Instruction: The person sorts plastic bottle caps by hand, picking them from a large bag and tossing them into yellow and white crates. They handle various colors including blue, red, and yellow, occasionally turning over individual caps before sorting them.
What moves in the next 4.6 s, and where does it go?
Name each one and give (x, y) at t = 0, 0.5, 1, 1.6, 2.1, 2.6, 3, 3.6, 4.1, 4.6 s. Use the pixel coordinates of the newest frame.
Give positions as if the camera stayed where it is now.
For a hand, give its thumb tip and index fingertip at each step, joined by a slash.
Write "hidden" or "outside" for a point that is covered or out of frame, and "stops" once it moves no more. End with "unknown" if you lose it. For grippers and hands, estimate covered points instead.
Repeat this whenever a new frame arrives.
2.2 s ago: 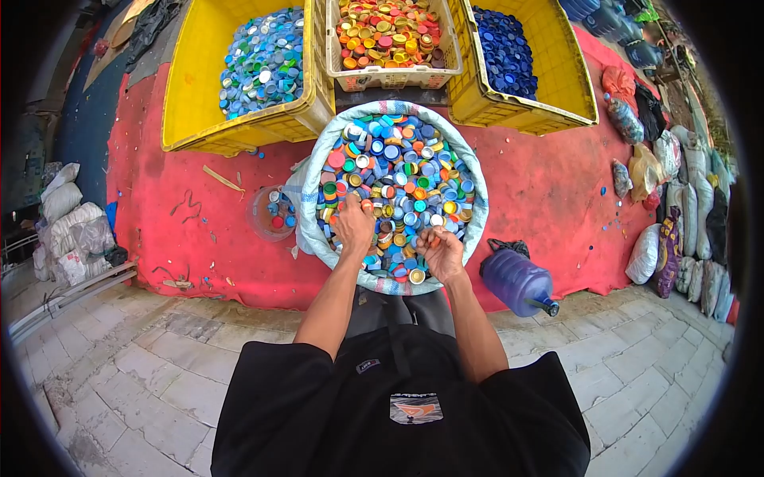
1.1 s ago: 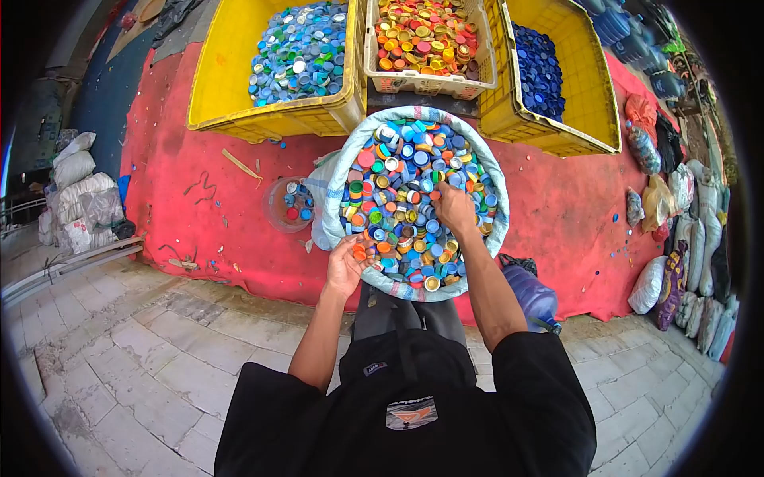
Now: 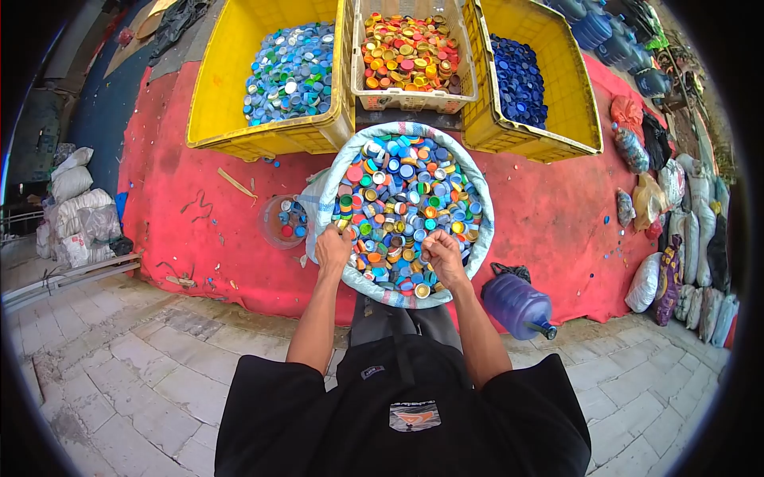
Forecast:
orange bottle caps: hidden hidden (365, 261) (398, 257) (404, 248) hidden hidden hidden hidden hidden
orange bottle caps: (431, 235) (428, 250) (439, 258) (450, 256) (450, 255) hidden hidden hidden hidden hidden
left hand: (348, 230)/(340, 231) (346, 237)/(342, 236) (366, 249)/(376, 237) (383, 251)/(404, 230) (392, 235)/(410, 225) (367, 39)/(405, 66) (355, 181)/(355, 200) (355, 250)/(361, 256) (346, 254)/(338, 244) (361, 222)/(351, 202)
right hand: (427, 241)/(430, 243) (425, 248)/(429, 249) (449, 256)/(439, 243) (449, 272)/(446, 235) (465, 245)/(441, 233) (494, 91)/(468, 81) (469, 206)/(460, 220) (432, 251)/(444, 233) (416, 246)/(426, 217) (442, 238)/(434, 225)

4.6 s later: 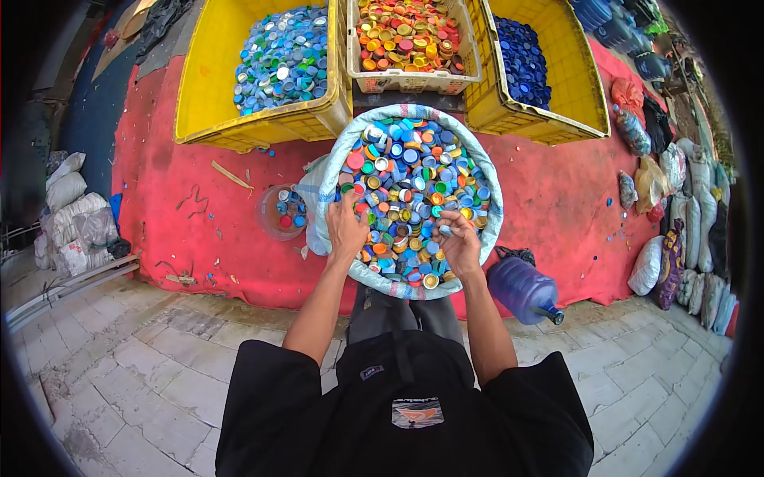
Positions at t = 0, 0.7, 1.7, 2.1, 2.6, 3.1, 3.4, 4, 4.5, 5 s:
light blue bottle caps: (445, 230) (454, 228) (463, 246) (462, 253) (451, 251) (405, 253) (282, 87) hidden hidden hidden
light blue bottle caps: hidden (367, 200) (384, 225) (381, 222) (380, 247) (350, 261) (243, 87) hidden hidden hidden
left hand: (364, 212)/(353, 191) (376, 204)/(363, 184) (386, 234)/(383, 212) (385, 226)/(377, 205) (366, 233)/(385, 222) (339, 242)/(353, 236) (185, 97)/(253, 82) (341, 238)/(359, 244) (373, 250)/(377, 267) (360, 252)/(372, 268)
right hand: (453, 227)/(443, 214) (447, 238)/(449, 228) (469, 234)/(455, 225) (469, 240)/(455, 233) (467, 236)/(443, 226) (417, 234)/(400, 234) (336, 71)/(307, 75) (433, 257)/(427, 273) (457, 246)/(456, 257) (407, 219)/(413, 200)

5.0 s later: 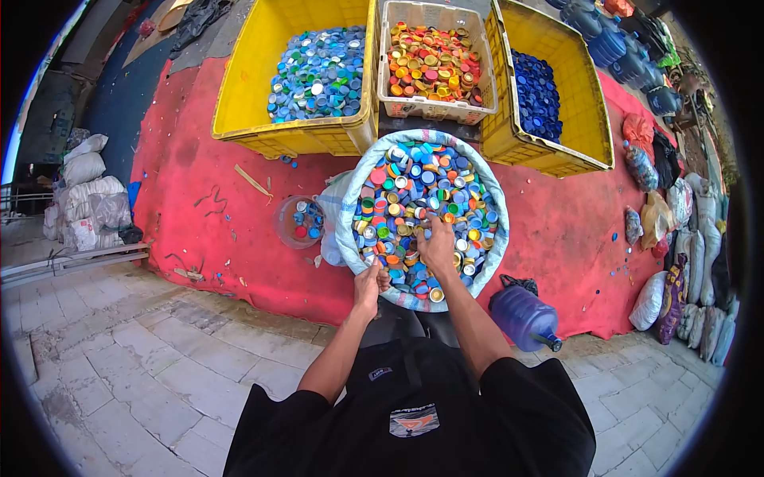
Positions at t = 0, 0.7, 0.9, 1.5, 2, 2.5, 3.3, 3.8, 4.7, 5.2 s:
gold bottle caps: hidden hidden (419, 217) (423, 230) (426, 241) (454, 252) (458, 258) (466, 261) (489, 277) (478, 270)
gold bottle caps: hidden hidden hidden hidden (416, 241) (391, 242) (393, 250) (413, 254) (445, 261) (423, 262)
left hand: (375, 259)/(384, 275) (372, 234)/(371, 236) (386, 220)/(377, 210) (406, 204)/(395, 193) (418, 236)/(423, 235) (386, 232)/(386, 227) (400, 232)/(399, 238) (425, 259)/(417, 249) (447, 266)/(446, 249) (419, 248)/(430, 251)
right hand: (420, 233)/(427, 216) (390, 211)/(404, 191) (423, 215)/(422, 204) (445, 246)/(448, 241) (421, 251)/(426, 234) (460, 238)/(446, 234) (456, 260)/(459, 253) (457, 275)/(452, 264) (496, 277)/(486, 268) (480, 278)/(472, 256)

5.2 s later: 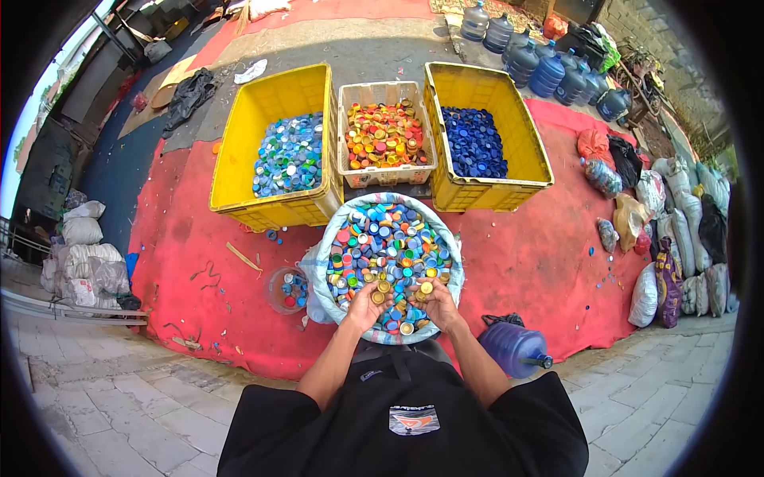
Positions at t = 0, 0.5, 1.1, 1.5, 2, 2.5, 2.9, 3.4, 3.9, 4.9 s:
left hand: (375, 281)/(385, 283) (368, 274)/(380, 276) (347, 206)/(352, 216) (359, 301)/(367, 303) (367, 305)/(371, 308) (380, 289)/(383, 291) (398, 277)/(401, 280) (400, 275)/(403, 281) (404, 271)/(407, 278) (374, 286)/(361, 278)
right hand: (427, 296)/(419, 280) (415, 291)/(408, 280) (435, 227)/(435, 225) (428, 298)/(430, 311) (410, 287)/(413, 276) (404, 284)/(408, 270) (400, 293)/(411, 268) (402, 292)/(415, 265) (409, 291)/(418, 270) (436, 280)/(430, 292)

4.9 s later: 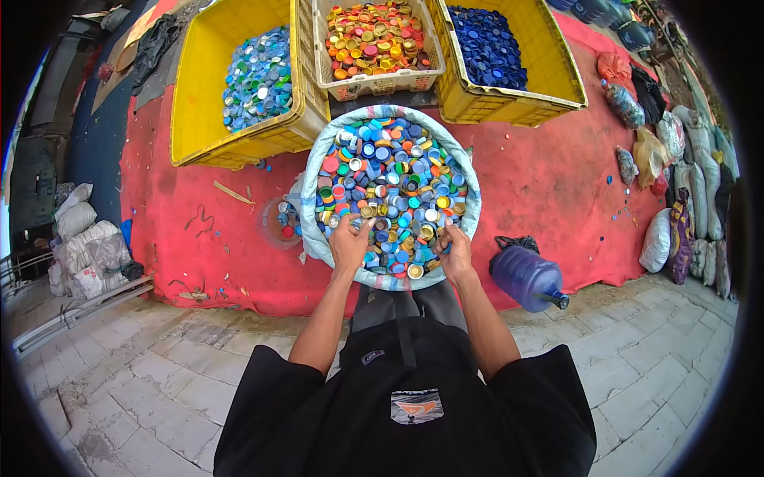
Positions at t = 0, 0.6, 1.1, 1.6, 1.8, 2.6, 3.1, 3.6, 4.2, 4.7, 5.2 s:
bright blue bottle caps: hidden hidden (397, 226) (355, 248) hidden hidden hidden hidden (366, 262) (329, 251) hidden
blue bottle caps: hidden hidden hidden hidden hidden (438, 240) (440, 238) (432, 247) (414, 253) (368, 245) hidden
left hand: (373, 227)/(356, 216) (408, 230)/(401, 203) (402, 227)/(391, 207) (353, 226)/(356, 230) (371, 237)/(364, 235) (388, 247)/(375, 237) (383, 256)/(375, 248) (378, 243)/(377, 244) (355, 242)/(367, 239) (311, 230)/(328, 227) (246, 190)/(261, 200)
right hand: (451, 220)/(444, 234) (440, 226)/(441, 232) (433, 230)/(437, 229) (407, 221)/(408, 211) (408, 220)/(408, 209) (443, 223)/(439, 227) (442, 223)/(439, 226) (431, 234)/(426, 231) (414, 243)/(411, 240) (368, 230)/(362, 231) (354, 160)/(355, 157)

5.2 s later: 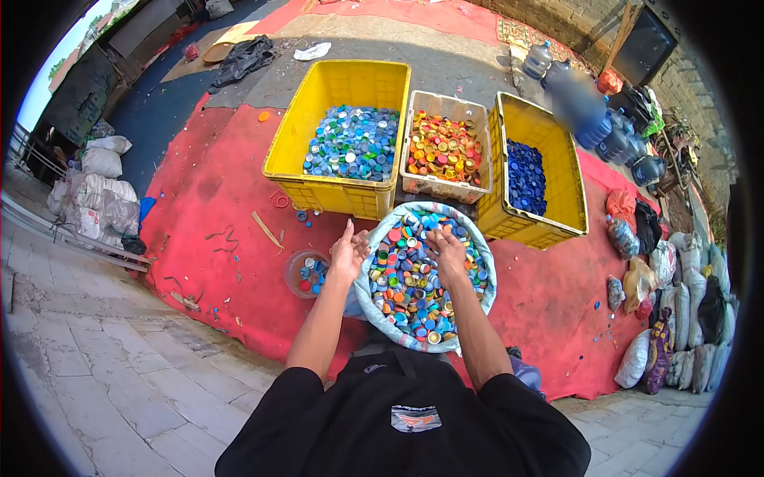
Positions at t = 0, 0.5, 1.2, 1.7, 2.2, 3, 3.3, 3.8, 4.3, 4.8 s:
dark blue bottle caps: hidden hidden hidden hidden (466, 318) (466, 317) (458, 313) (446, 308) hidden hidden
dark blue bottle cap: hidden hidden hidden hidden hidden (412, 292) (408, 297) (377, 298) (371, 300) (377, 295)
left hand: (349, 223)/(356, 235) (397, 306)/(394, 312) (391, 309)/(394, 320) (407, 308)/(401, 305) (412, 294)/(415, 280) (415, 297)/(414, 284) (406, 288)/(409, 284) (377, 281)/(383, 283) (368, 283)/(371, 288) (384, 278)/(388, 280)
right hand: (438, 232)/(434, 231) (450, 312)/(449, 317) (422, 308)/(421, 292) (436, 304)/(441, 292) (475, 309)/(467, 313) (470, 304)/(466, 312) (468, 302)/(469, 308) (438, 307)/(442, 308) (413, 269)/(409, 260) (409, 267)/(407, 253)

